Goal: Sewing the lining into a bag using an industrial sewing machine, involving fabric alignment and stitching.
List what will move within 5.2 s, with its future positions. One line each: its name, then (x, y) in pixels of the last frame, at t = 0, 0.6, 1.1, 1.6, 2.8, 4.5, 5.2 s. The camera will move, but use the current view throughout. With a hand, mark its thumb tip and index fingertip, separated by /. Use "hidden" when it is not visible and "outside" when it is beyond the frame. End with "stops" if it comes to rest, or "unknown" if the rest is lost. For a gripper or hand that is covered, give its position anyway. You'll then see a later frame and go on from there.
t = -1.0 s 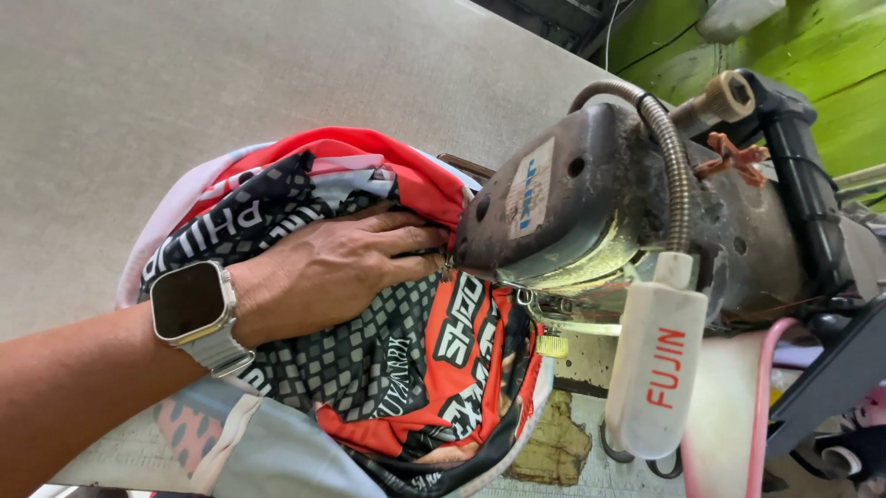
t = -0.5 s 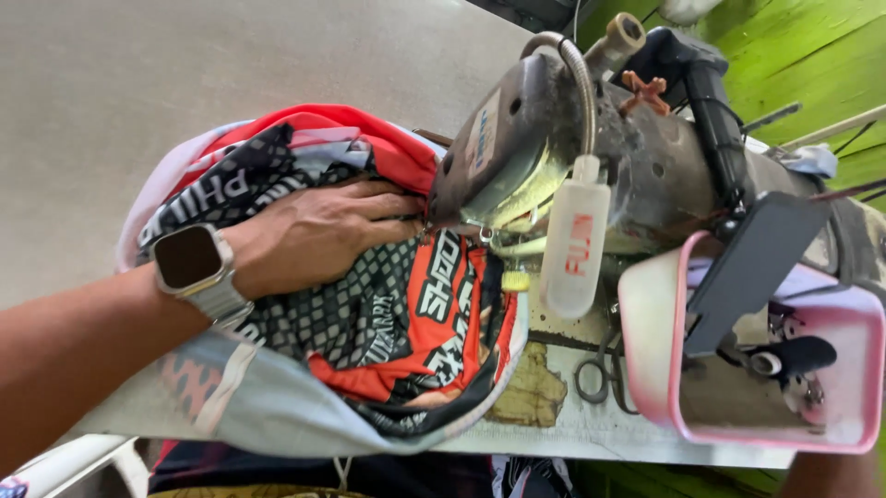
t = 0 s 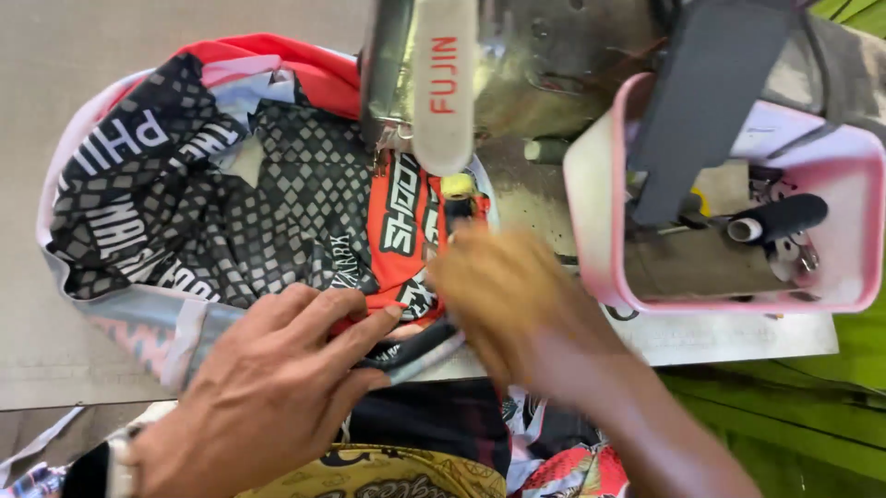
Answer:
red and black printed fabric bag: (277, 214) (301, 143) (312, 151) (304, 151) (302, 142) (287, 138) (327, 140)
left hand: (384, 367)/(393, 318) (182, 146)/(229, 146) (362, 165)/(349, 182) (379, 211)/(383, 136) (370, 212)/(384, 133) (347, 233)/(348, 190) (231, 158)/(268, 165)
right hand: (466, 299)/(429, 272) (418, 220)/(426, 208) (409, 222)/(405, 171) (414, 222)/(388, 192) (417, 235)/(384, 192) (607, 394)/(559, 370) (405, 235)/(407, 190)

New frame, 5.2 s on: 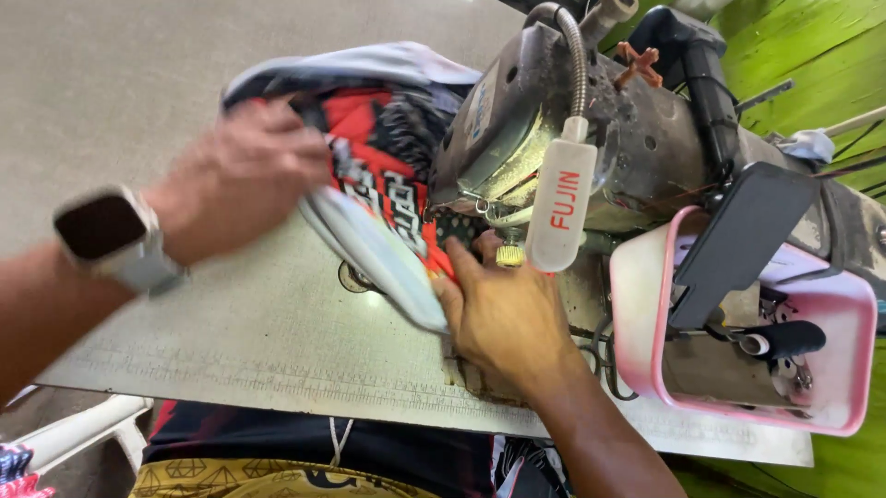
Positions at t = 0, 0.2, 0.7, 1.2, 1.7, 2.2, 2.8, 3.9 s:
red and black printed fabric bag: (388, 180) (419, 208) (415, 231) (427, 239) (427, 246) (429, 246) (413, 239) (412, 234)
small blue-handled thread snips: hidden hidden hidden hidden hidden hidden (483, 276) (450, 255)
left hand: (298, 180)/(329, 191) (361, 217)/(377, 210) (386, 233)/(369, 249) (410, 243)/(380, 257) (394, 230)/(384, 248) (394, 230)/(380, 250) (401, 226)/(386, 252) (420, 227)/(404, 227)
right hand: (442, 278)/(447, 236) (447, 286)/(442, 256) (448, 285)/(445, 235) (558, 392)/(577, 355) (633, 397)/(630, 369) (712, 421)/(726, 387) (487, 289)/(486, 264) (452, 265)/(478, 256)

